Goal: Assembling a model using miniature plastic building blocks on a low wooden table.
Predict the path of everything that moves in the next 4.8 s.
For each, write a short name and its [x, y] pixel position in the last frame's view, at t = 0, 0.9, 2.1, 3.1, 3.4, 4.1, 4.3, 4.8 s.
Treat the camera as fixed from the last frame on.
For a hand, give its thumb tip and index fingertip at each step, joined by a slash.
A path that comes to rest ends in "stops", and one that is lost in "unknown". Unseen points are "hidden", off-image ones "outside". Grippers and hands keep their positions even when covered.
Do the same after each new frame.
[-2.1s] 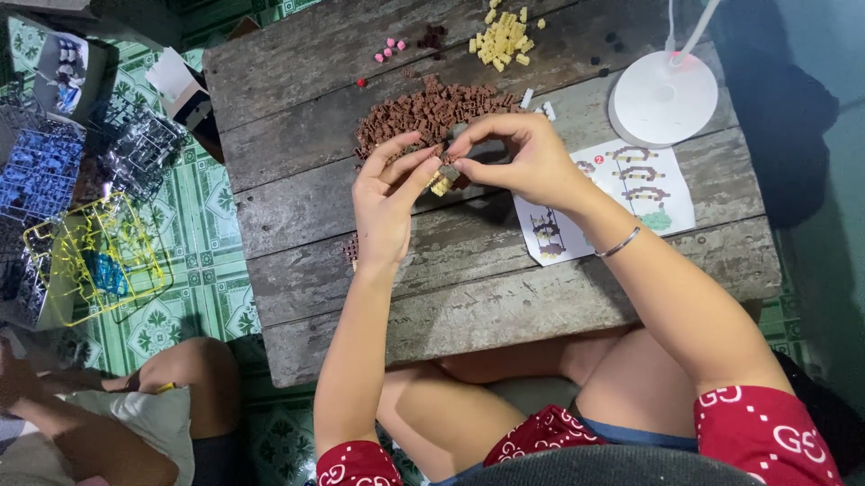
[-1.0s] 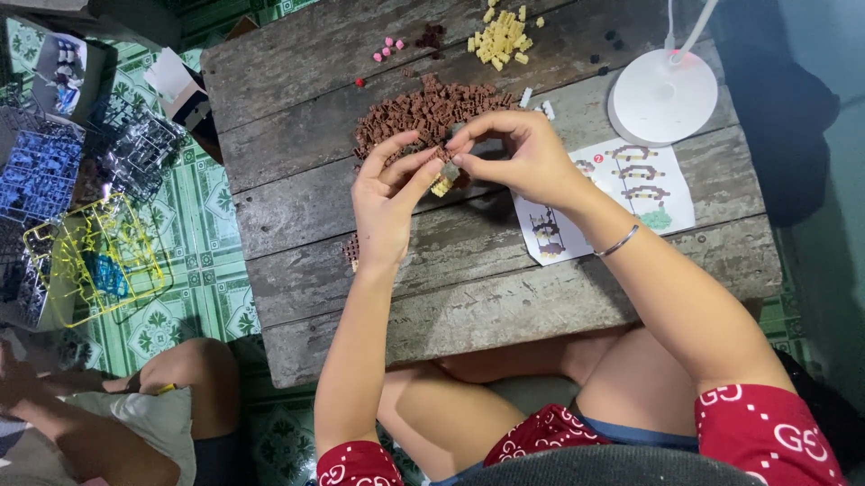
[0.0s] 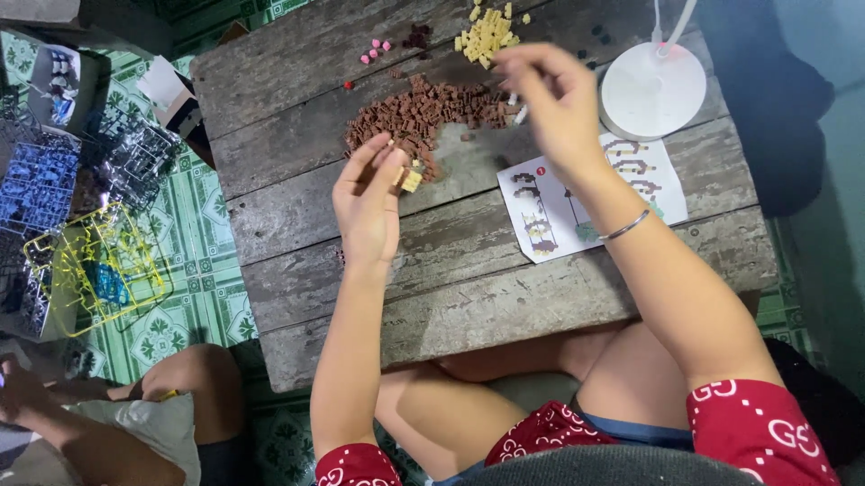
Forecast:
brown and yellow block model: [411, 169] [412, 169] [437, 170] [428, 159] [409, 171] [456, 197] [448, 171] [443, 176]
small brown brick: [466, 136] [466, 136] [459, 134] hidden hidden [448, 169] [442, 155] [440, 157]
left hand: [399, 159]/[388, 137] [397, 158]/[390, 139] [427, 169]/[421, 142] [416, 148]/[409, 128] [400, 165]/[394, 144] [448, 188]/[448, 169] [437, 167]/[432, 145] [437, 165]/[426, 137]
right hand: [512, 62]/[496, 56] [511, 71]/[497, 67] [451, 137]/[463, 119] [443, 334]/[422, 318] [442, 384]/[412, 370] [458, 169]/[453, 156] [449, 166]/[450, 150] [450, 161]/[444, 151]

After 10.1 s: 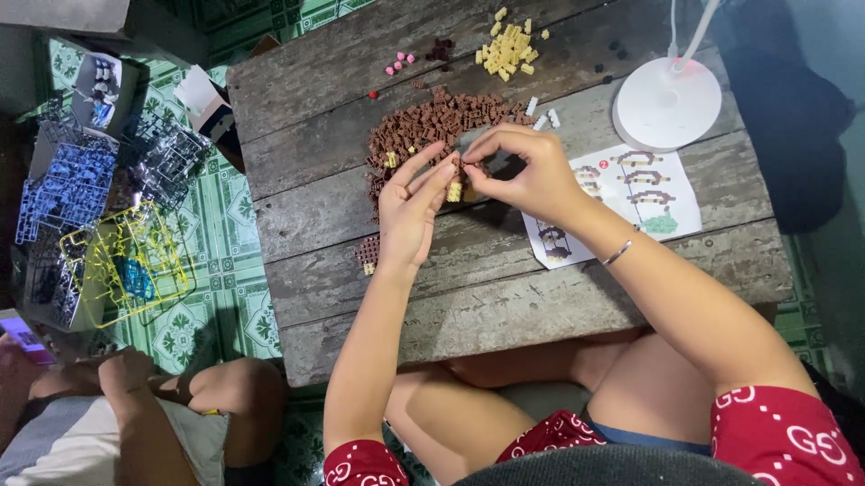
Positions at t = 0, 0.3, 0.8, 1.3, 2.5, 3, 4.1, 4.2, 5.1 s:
left hand: [451, 169]/[441, 142] [451, 169]/[440, 141] [449, 171]/[440, 144] [449, 171]/[442, 147] [452, 165]/[439, 141] [439, 166]/[424, 139] [439, 169]/[435, 154] stops

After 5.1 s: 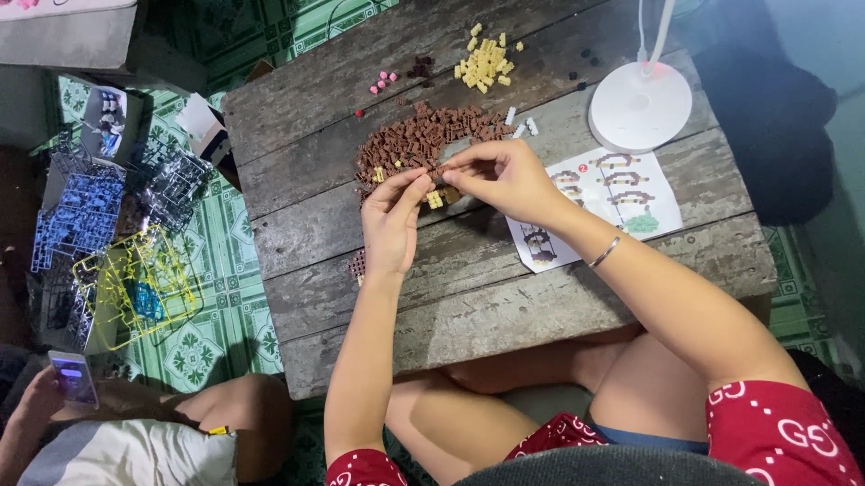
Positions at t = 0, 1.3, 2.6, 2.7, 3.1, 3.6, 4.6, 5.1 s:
brown and yellow block model: [439, 188] [439, 190] [436, 171] [432, 168] [429, 167] [437, 171] [425, 198] [416, 185]
left hand: [426, 181]/[423, 167] [433, 177]/[433, 165] [443, 199]/[424, 144] [438, 192]/[424, 144] [430, 191]/[425, 158] [435, 192]/[426, 147] [424, 177]/[432, 158] [430, 184]/[428, 169]
right hand: [447, 177]/[443, 163] [447, 182]/[442, 167] [494, 103]/[476, 105] [488, 108]/[473, 108] [490, 108]/[474, 109] [491, 109]/[473, 110] [476, 156]/[484, 138] [477, 176]/[477, 162]

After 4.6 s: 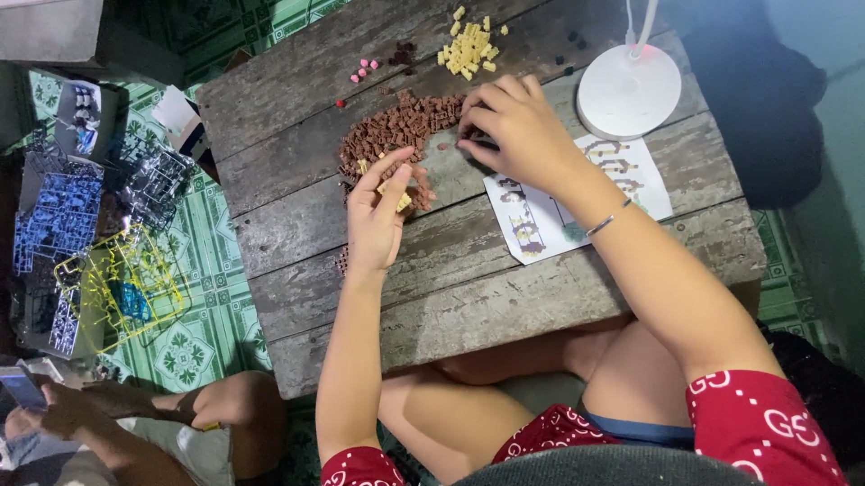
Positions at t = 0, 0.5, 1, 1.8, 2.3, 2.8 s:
brown and yellow block model: [409, 192] [400, 178] stops
small brown brick: [442, 146] [442, 146] [446, 148] [427, 158] stops
right hand: [461, 146]/[468, 128] [463, 167]/[463, 152] [460, 155]/[453, 149] [437, 164]/[429, 143] [429, 169]/[426, 128] [430, 169]/[428, 128]

